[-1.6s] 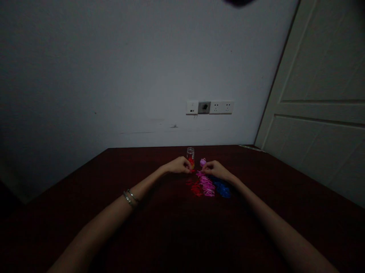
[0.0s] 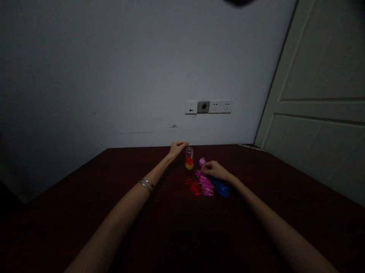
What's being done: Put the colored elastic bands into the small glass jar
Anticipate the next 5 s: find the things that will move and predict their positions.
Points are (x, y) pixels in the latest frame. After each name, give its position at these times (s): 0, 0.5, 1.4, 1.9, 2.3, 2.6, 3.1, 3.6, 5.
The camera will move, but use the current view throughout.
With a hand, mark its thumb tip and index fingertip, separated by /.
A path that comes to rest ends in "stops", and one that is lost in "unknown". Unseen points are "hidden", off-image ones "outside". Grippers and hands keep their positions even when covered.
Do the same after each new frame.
bunch of red elastic bands: (196, 190) (195, 188) (192, 185) (190, 178) (192, 147) (188, 141) (187, 144) (188, 155) (188, 155)
left hand: (188, 143)/(188, 144) (171, 152)/(173, 156) (170, 154)/(172, 159) (170, 154)/(173, 159) (171, 154)/(173, 159) (171, 154)/(173, 159) (171, 154)/(173, 159) (171, 154)/(174, 159) (180, 163)/(180, 164)
right hand: (203, 172)/(202, 174) (198, 195)/(191, 185) (195, 187)/(192, 188) (191, 179)/(190, 178) (193, 149)/(192, 149) (189, 143)/(189, 143) (188, 145)/(188, 144) (190, 146)/(190, 145) (200, 173)/(198, 173)

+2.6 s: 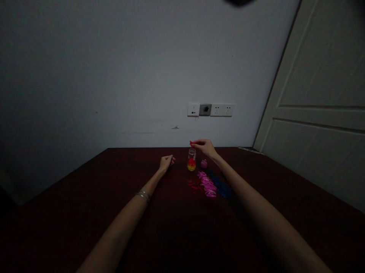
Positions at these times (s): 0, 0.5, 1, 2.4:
bunch of red elastic bands: (192, 143) (191, 146) (192, 157) (192, 157)
left hand: (173, 155)/(175, 160) (173, 155)/(175, 160) (173, 155)/(175, 160) (182, 164)/(182, 166)
right hand: (192, 145)/(192, 145) (191, 146)/(191, 146) (193, 148)/(193, 147) (203, 174)/(200, 175)

